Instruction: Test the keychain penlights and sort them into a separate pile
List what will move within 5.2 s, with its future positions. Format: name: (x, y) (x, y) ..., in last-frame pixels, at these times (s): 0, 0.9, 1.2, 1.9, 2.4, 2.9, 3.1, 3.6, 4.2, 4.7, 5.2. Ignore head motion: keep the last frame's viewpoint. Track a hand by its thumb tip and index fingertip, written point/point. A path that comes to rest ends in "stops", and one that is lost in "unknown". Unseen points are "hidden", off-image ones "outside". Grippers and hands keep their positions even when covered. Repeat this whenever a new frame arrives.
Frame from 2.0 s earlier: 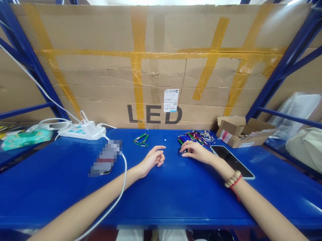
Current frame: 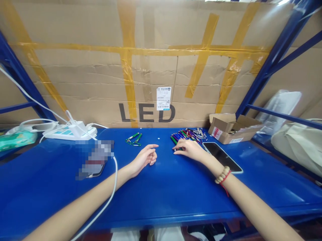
green keychain penlight: hidden hidden hidden (138, 138) (157, 156) (159, 147) (160, 148) (156, 147) (159, 151) (160, 152) (156, 154)
left hand: (157, 149)/(159, 146) (152, 147)/(153, 142) (139, 143)/(138, 136) (142, 145)/(144, 148) (151, 151)/(154, 143) (156, 146)/(157, 148) (157, 149)/(158, 148) (155, 148)/(157, 147) (147, 143)/(153, 141) (145, 141)/(152, 143) (145, 141)/(152, 144)
right hand: (173, 153)/(173, 150) (222, 123)/(222, 118) (184, 137)/(180, 137) (144, 143)/(145, 142) (156, 156)/(152, 150) (158, 149)/(154, 145) (157, 151)/(153, 148) (160, 148)/(155, 146) (158, 153)/(152, 148) (156, 154)/(152, 150) (155, 157)/(150, 153)

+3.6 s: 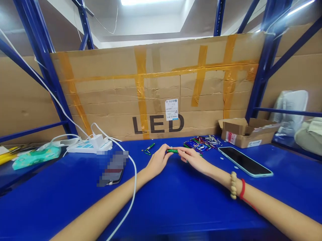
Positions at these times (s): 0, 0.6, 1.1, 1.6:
left hand: (172, 152)/(172, 151) (164, 146)/(169, 145) (161, 145)/(168, 147) (161, 145)/(168, 149)
right hand: (177, 150)/(171, 151) (175, 156)/(168, 154) (174, 157)/(168, 156) (174, 159)/(167, 158)

